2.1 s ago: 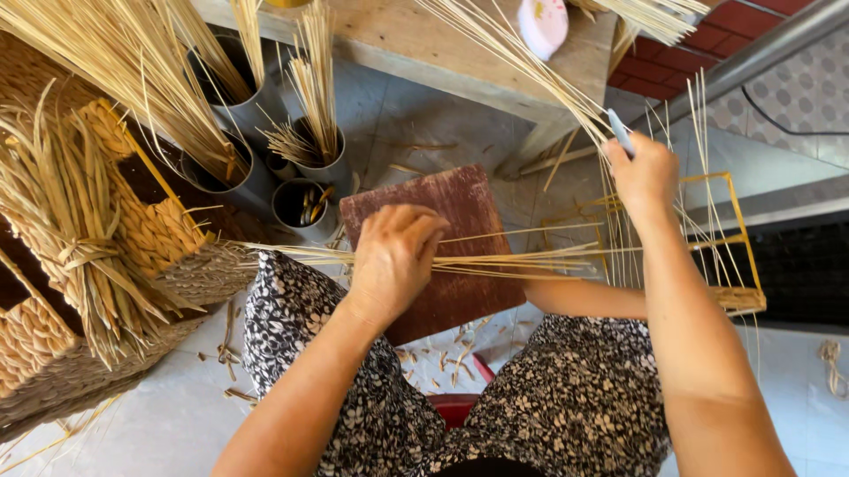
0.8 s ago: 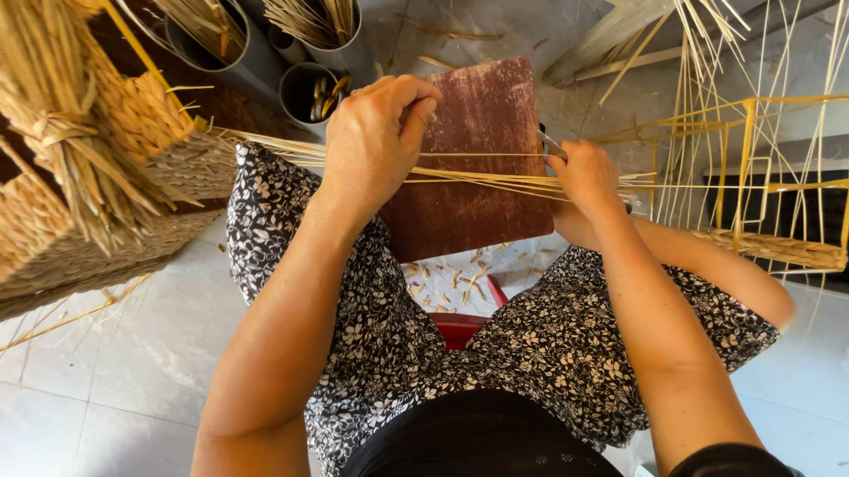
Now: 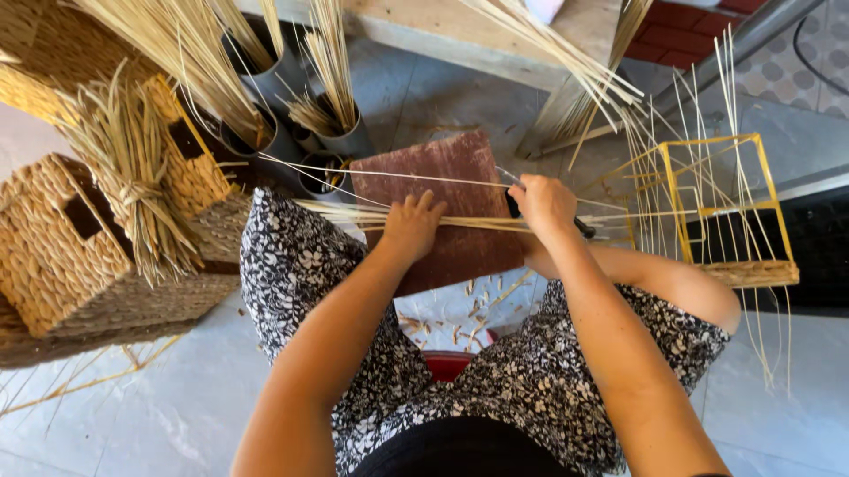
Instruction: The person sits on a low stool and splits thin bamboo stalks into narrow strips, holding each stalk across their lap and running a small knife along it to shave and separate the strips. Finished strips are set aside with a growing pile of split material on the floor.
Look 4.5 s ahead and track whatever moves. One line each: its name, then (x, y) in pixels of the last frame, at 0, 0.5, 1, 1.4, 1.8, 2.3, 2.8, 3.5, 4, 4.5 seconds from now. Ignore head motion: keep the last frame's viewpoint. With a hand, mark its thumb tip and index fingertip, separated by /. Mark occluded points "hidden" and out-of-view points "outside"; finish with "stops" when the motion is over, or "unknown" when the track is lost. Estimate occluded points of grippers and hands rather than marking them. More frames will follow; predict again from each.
small black-handled knife: (523, 187) (581, 142) (560, 133) (530, 186) (489, 192) (614, 163) (700, 154) (524, 190) (580, 173) (562, 181)
thin bamboo strip: (444, 179) (443, 83) (432, 113) outside (529, 51) (512, 108) (495, 91) (512, 92) (521, 94) (523, 91)
left hand: (437, 218)/(449, 195) (459, 218)/(464, 198) (449, 153)/(465, 137) (427, 120)/(429, 102) (440, 173)/(449, 164) (420, 176)/(430, 175) (419, 163)/(427, 163) (437, 181)/(443, 188) (429, 185)/(436, 188) (442, 185)/(453, 174)
right hand: (499, 177)/(516, 182) (561, 142)/(568, 142) (541, 134)/(550, 114) (541, 143)/(535, 105) (482, 176)/(465, 150) (624, 134)/(618, 99) (741, 112)/(745, 73) (521, 166)/(501, 151) (584, 148)/(566, 129) (563, 158)/(548, 135)

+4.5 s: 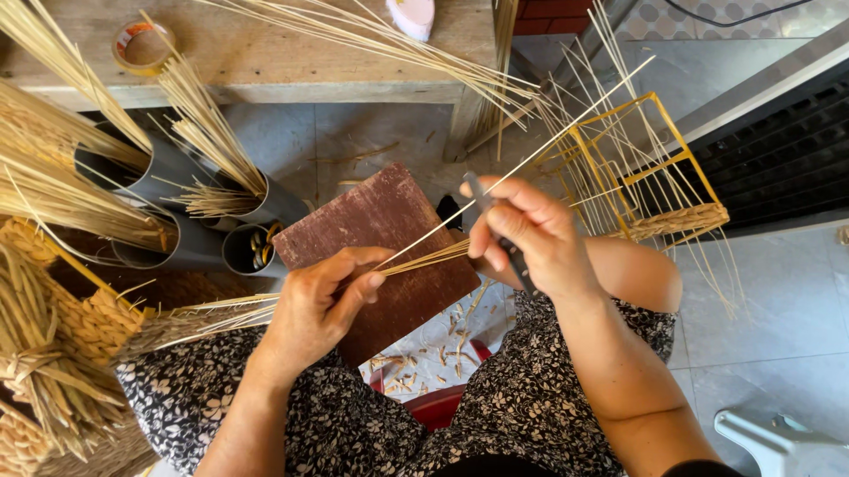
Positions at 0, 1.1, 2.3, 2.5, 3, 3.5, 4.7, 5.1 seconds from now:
small black-handled knife: (501, 235) (503, 241) (473, 219) (530, 221) (416, 264) (543, 206) (480, 244) (605, 172)
thin bamboo strip: (424, 237) (416, 232) (403, 234) (403, 230) (428, 240) (401, 252) (440, 218) (426, 225)
left hand: (378, 275)/(386, 256) (377, 271)/(384, 258) (361, 266)/(365, 239) (361, 263)/(363, 239) (383, 271)/(388, 260) (370, 274)/(380, 267) (385, 265)/(385, 255) (372, 264)/(373, 255)
right hand: (494, 212)/(472, 190) (501, 219)/(499, 163) (480, 226)/(461, 189) (525, 196)/(522, 155) (424, 270)/(403, 238) (547, 176)/(531, 149) (472, 219)/(453, 198) (620, 135)/(615, 112)

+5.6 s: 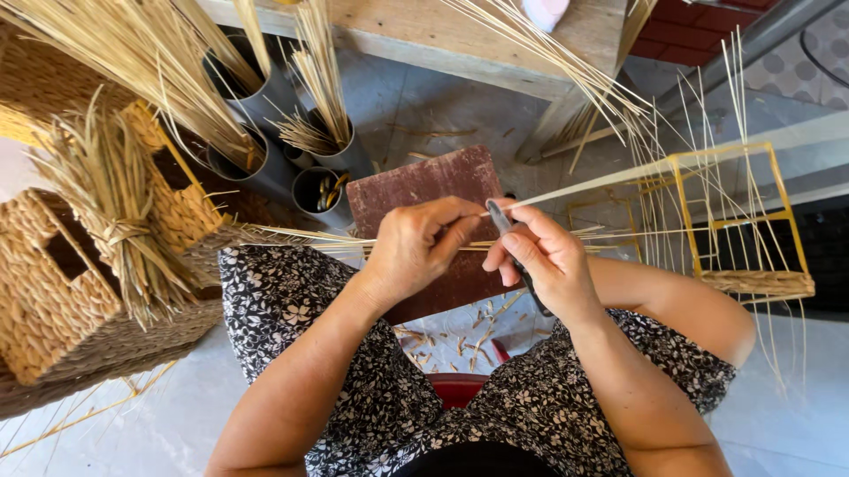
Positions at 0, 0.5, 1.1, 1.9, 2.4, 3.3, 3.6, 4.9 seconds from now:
small black-handled knife: (515, 254) (709, 188) (527, 221) (540, 205) (530, 220) (690, 226) (556, 246) (762, 208)
thin bamboo strip: (531, 201) (491, 185) (383, 178) (457, 138) (526, 168) (475, 169) (486, 179) (489, 199)
left hand: (474, 224)/(477, 213) (437, 204)/(436, 199) (452, 215)/(468, 192) (463, 154)/(472, 159) (493, 202)/(501, 200) (433, 208)/(446, 212) (443, 222)/(454, 225) (434, 239)/(442, 240)
right hand: (514, 235)/(502, 199) (742, 156)/(745, 138) (514, 224)/(521, 216) (536, 174)/(517, 159) (518, 203)/(496, 175) (716, 154)/(712, 134) (551, 212)/(534, 184) (809, 169)/(831, 135)

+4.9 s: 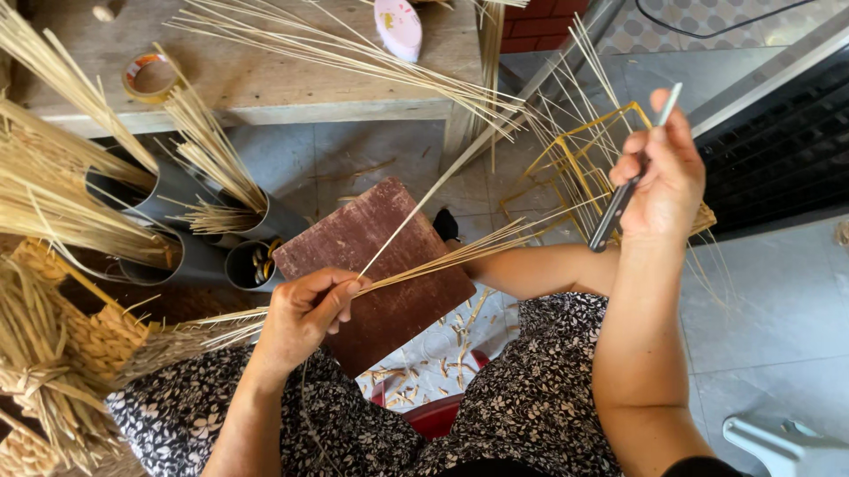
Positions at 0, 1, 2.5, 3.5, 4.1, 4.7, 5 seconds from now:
small black-handled knife: (637, 168) (537, 202) (551, 195) (432, 27) (339, 31) (468, 280) (472, 279)
thin bamboo strip: (398, 232) (416, 249) (420, 224) (382, 72) hidden hidden hidden
small bunch of bamboo strips: (398, 277) (398, 277) (398, 277) (398, 277) (398, 277) (359, 292) (364, 289)
left hand: (356, 286)/(365, 284) (366, 296)/(376, 297) (402, 257)/(415, 261) (392, 311)/(393, 305) (391, 321)/(394, 310) (438, 360)/(439, 353) (433, 342)/(432, 339)
right hand: (659, 125)/(666, 92) (536, 171)/(522, 152) (536, 187)/(534, 169) (415, 29)/(421, 25) (317, 38)/(333, 44) (399, 279)/(401, 272) (399, 272)/(402, 267)

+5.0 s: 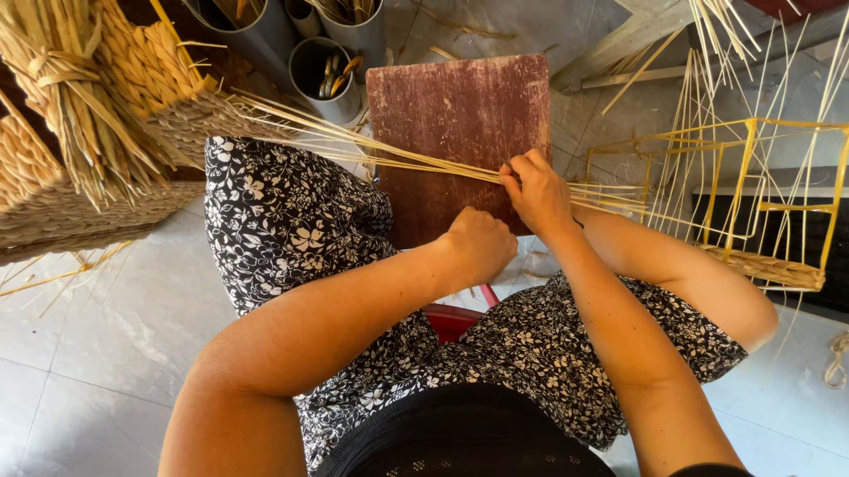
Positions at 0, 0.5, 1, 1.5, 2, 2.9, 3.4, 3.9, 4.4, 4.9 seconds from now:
small black-handled knife: (573, 220) (561, 164) (616, 168) outside (651, 222) (848, 219) (614, 198) (789, 191) (666, 216) (645, 195)
thin bamboo strip: hidden (488, 141) (549, 159) (622, 99) (668, 164) (588, 125) (638, 158) (588, 157) (619, 137) (611, 146)
small bunch of bamboo strips: (451, 168) (443, 164) (488, 171) stops
left hand: (492, 257)/(489, 253) (510, 202)/(509, 197) (536, 162)/(536, 155) (558, 127)/(563, 114) (574, 179)/(578, 178) (534, 149)/(539, 148) (551, 179)/(558, 174) (527, 169)/(539, 162) (548, 156)/(551, 152) (545, 166)/(548, 161)
right hand: (499, 171)/(505, 168) (547, 162)/(550, 158) (594, 166)/(596, 159) outside (651, 188)/(638, 142) outside (622, 184)/(604, 148) (838, 154)/(844, 117) (686, 183)/(684, 130) (660, 158)/(647, 125)

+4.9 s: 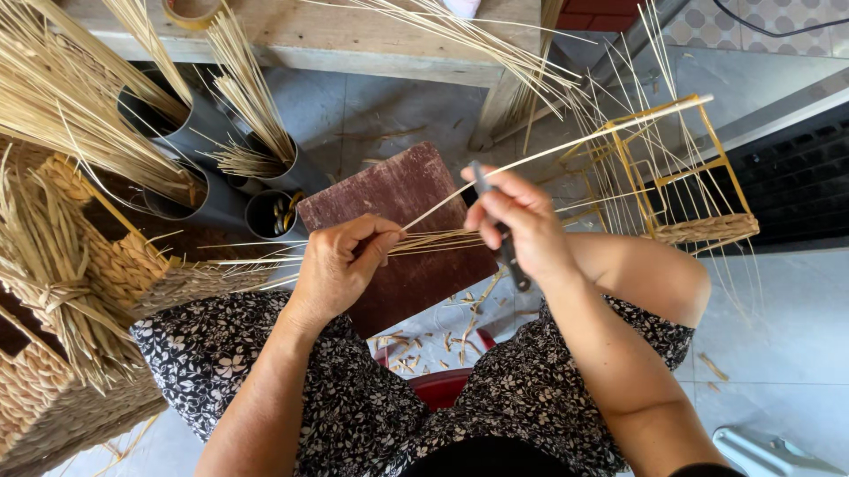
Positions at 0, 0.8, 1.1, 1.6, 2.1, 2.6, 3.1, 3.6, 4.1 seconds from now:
small black-handled knife: (497, 225) (577, 187) (483, 244) (458, 247) (472, 242) (515, 212) (634, 162) (513, 234) (487, 229)
thin bamboo strip: (444, 201) (223, 180) (139, 222) (419, 204) (487, 174) (464, 189) (434, 201) (458, 176) (474, 185)
left hand: (394, 236)/(398, 232) (222, 194)/(216, 190) (175, 209)/(169, 206) (405, 217)/(413, 212) (406, 219)/(405, 207) (399, 231)/(398, 227) (370, 232)/(370, 226) (391, 225)/(392, 220) (405, 233)/(401, 224)
right hand: (490, 195)/(471, 174) (586, 146)/(577, 129) (468, 217)/(447, 199) (449, 218)/(432, 197) (461, 217)/(446, 194) (510, 179)/(495, 160) (649, 127)/(652, 103) (509, 197)/(497, 168) (482, 199)/(465, 183)

